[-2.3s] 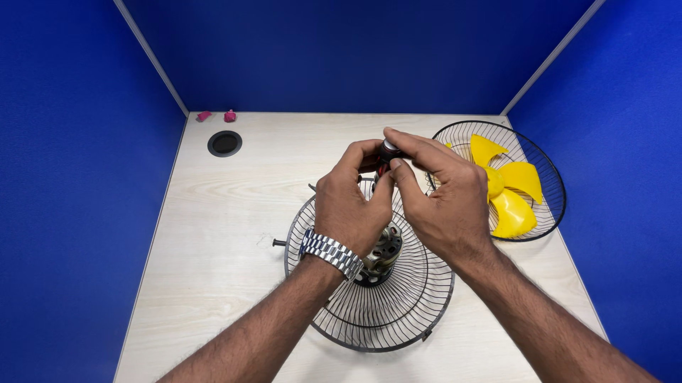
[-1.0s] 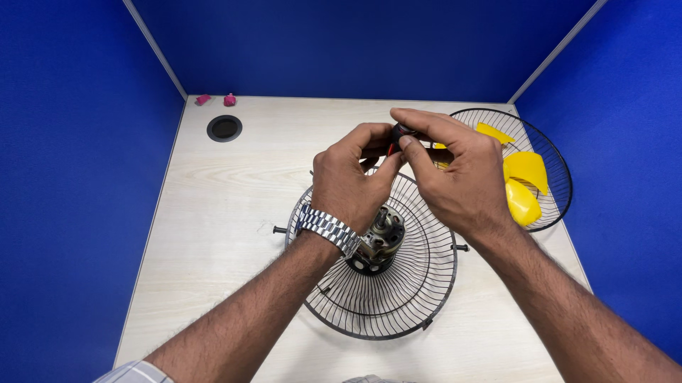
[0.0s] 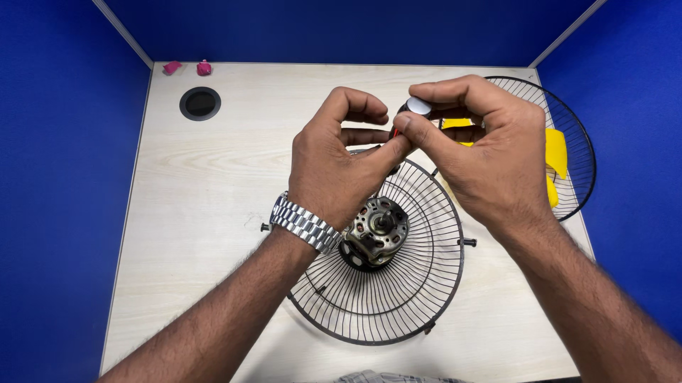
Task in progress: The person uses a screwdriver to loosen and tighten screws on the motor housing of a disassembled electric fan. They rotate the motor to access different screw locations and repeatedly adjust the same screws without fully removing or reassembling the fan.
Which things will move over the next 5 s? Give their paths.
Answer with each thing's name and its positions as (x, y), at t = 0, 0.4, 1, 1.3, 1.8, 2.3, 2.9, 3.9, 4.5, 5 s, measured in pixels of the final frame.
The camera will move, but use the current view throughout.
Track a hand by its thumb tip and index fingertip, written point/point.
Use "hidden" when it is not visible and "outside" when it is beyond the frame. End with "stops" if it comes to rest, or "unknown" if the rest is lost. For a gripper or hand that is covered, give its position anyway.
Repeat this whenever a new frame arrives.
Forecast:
red and black screwdriver: (399, 132) (399, 138) (393, 141) (385, 140) (376, 141) stops
left hand: (405, 140)/(380, 117) (412, 148)/(400, 130) (402, 140)/(389, 125) (400, 144)/(378, 112) (397, 131)/(369, 104) (390, 128)/(363, 101) (388, 143)/(378, 121) (390, 136)/(377, 113) (403, 137)/(373, 106) (397, 137)/(371, 111)
right hand: (409, 122)/(416, 99) (402, 111)/(429, 95) (395, 114)/(407, 84) (390, 115)/(395, 86) (384, 117)/(391, 95) (382, 119)/(391, 95) (377, 121)/(381, 81) (382, 120)/(385, 85) (393, 108)/(391, 96) (386, 120)/(397, 96)

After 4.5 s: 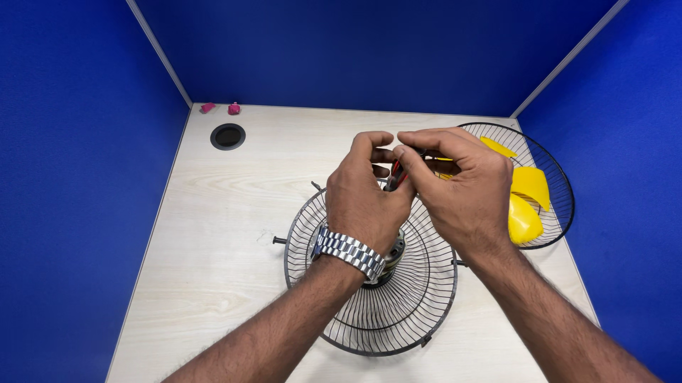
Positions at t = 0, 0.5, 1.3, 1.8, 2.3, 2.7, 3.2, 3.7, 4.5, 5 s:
left hand: (413, 176)/(387, 147) (408, 175)/(385, 151) (403, 170)/(397, 152) (407, 171)/(399, 148) (404, 171)/(390, 134) (404, 170)/(392, 149) (402, 169)/(388, 145) (397, 171)/(387, 144) (408, 170)/(394, 155) (412, 169)/(400, 150)
right hand: (406, 151)/(405, 140) (399, 161)/(409, 140) (404, 161)/(403, 132) (409, 155)/(409, 134) (403, 160)/(401, 131) (397, 159)/(400, 130) (397, 159)/(400, 131) (401, 158)/(400, 134) (408, 153)/(412, 136) (409, 153)/(420, 125)

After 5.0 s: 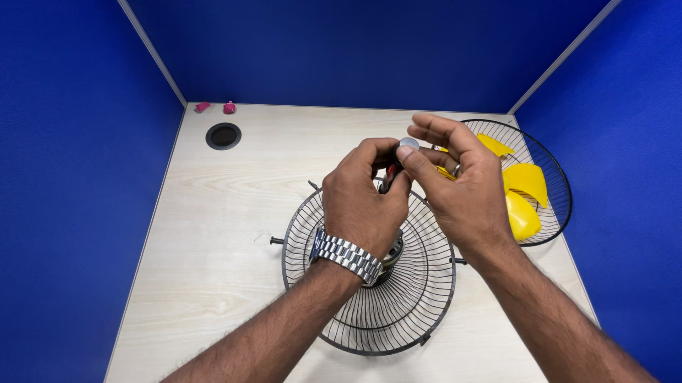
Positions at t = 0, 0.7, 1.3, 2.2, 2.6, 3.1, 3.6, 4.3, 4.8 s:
red and black screwdriver: (389, 177) (384, 179) (384, 180) (392, 179) (387, 179) (394, 181) (417, 200) (411, 227) (414, 237)
metal fan motor: (388, 251) (388, 251) (388, 251) (388, 251) (388, 251) (388, 251) (381, 263) (382, 281) (385, 283)
left hand: (407, 169)/(395, 151) (403, 172)/(373, 136) (396, 178)/(373, 145) (408, 182)/(382, 151) (408, 177)/(380, 137) (381, 199)/(374, 154) (371, 227)/(369, 232) (359, 270)/(362, 258) (349, 270)/(353, 267)
right hand: (404, 154)/(415, 126) (391, 162)/(398, 143) (389, 164)/(405, 138) (398, 155)/(408, 140) (397, 157)/(403, 138) (404, 161)/(407, 141) (440, 176)/(452, 150) (439, 224)/(450, 182) (454, 229)/(474, 201)

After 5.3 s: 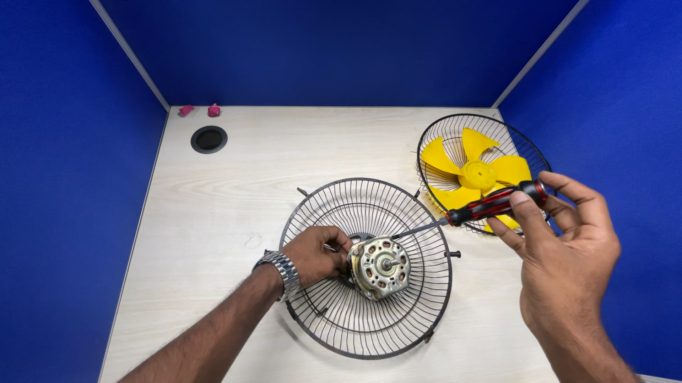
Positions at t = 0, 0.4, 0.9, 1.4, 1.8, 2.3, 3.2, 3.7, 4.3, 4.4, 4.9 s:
red and black screwdriver: (469, 213) (453, 220) (408, 212) (397, 215) (389, 218) (379, 212) (371, 211) (373, 212) (371, 208) (369, 209) (363, 202)
metal fan motor: (379, 268) (389, 268) (388, 268) (388, 267) (385, 265) (386, 264) (382, 260) (381, 260) (380, 259) (379, 257) (376, 255)
left hand: (348, 259)/(351, 256) (377, 261)/(364, 254) (381, 268)/(365, 255) (381, 266)/(363, 255) (379, 263)/(362, 256) (381, 261)/(365, 253) (375, 253)/(362, 256) (375, 252)/(361, 255) (373, 249)/(361, 251) (373, 247)/(359, 247) (369, 245)/(357, 242)
right hand: (519, 199)/(541, 177) (501, 204)/(522, 180) (443, 193)/(459, 162) (429, 201)/(440, 171) (428, 203)/(430, 177) (393, 189)/(411, 176) (381, 193)/(390, 174) (385, 198)/(399, 175) (377, 189)/(393, 170) (374, 192)/(391, 169) (370, 192)/(377, 168)

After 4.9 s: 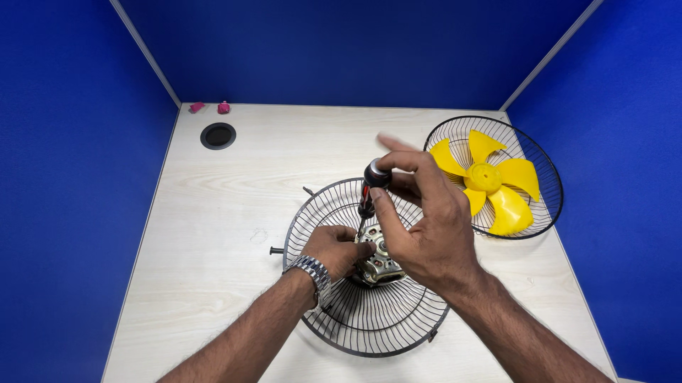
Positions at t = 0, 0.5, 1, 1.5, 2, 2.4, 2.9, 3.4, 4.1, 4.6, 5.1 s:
red and black screwdriver: (367, 203) (370, 210) (371, 205) (368, 210) (368, 202) (366, 209) (366, 212) (364, 204) (372, 188) (413, 166) (428, 172)
left hand: (372, 246)/(359, 243) (373, 247)/(358, 242) (371, 247)/(357, 241) (371, 245)/(363, 247) (368, 244)/(361, 243) (367, 245)/(360, 243) (367, 247)/(359, 244) (366, 227)/(348, 208) (369, 181)/(364, 147) (354, 207)/(339, 185) (361, 258)/(340, 253)
right hand: (374, 194)/(382, 169) (373, 201)/(386, 177) (379, 201)/(387, 173) (371, 198)/(389, 177) (371, 208)/(392, 183) (373, 211)/(389, 191) (369, 201)/(383, 186) (355, 211)/(371, 188) (379, 199)/(374, 137) (424, 162)/(454, 115) (455, 158)/(489, 135)

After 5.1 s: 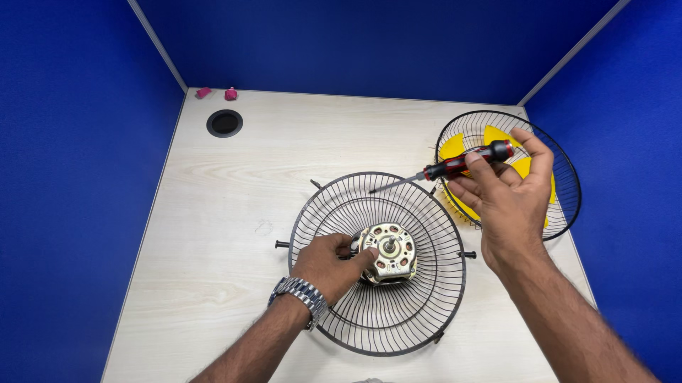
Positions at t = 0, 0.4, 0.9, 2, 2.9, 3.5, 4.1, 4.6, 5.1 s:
red and black screwdriver: (442, 169) (446, 161) (428, 159) (369, 159) stops
metal fan motor: (388, 253) (382, 252) (383, 252) (383, 245) (364, 258) (355, 252) (368, 239) stops
black wire rear fan guard: (377, 264) (377, 264) (377, 264) (377, 264) (377, 264) (377, 264) (363, 247) (355, 250) (355, 253)
left hand: (370, 257)/(347, 249) (371, 255)/(355, 249) (371, 253)/(359, 245) (368, 247)/(359, 247) (359, 261)/(351, 263) (348, 260)/(315, 240) (359, 247)/(306, 229) (348, 231)/(272, 209) (351, 227)/(272, 212)
right hand: (475, 159)/(513, 135) (485, 154)/(494, 154) (451, 159)/(453, 163) (414, 201)/(413, 191) (383, 248)/(383, 241) (410, 245)/(426, 227) (398, 238)/(409, 235) (401, 231)/(424, 223) (391, 233)/(420, 220)

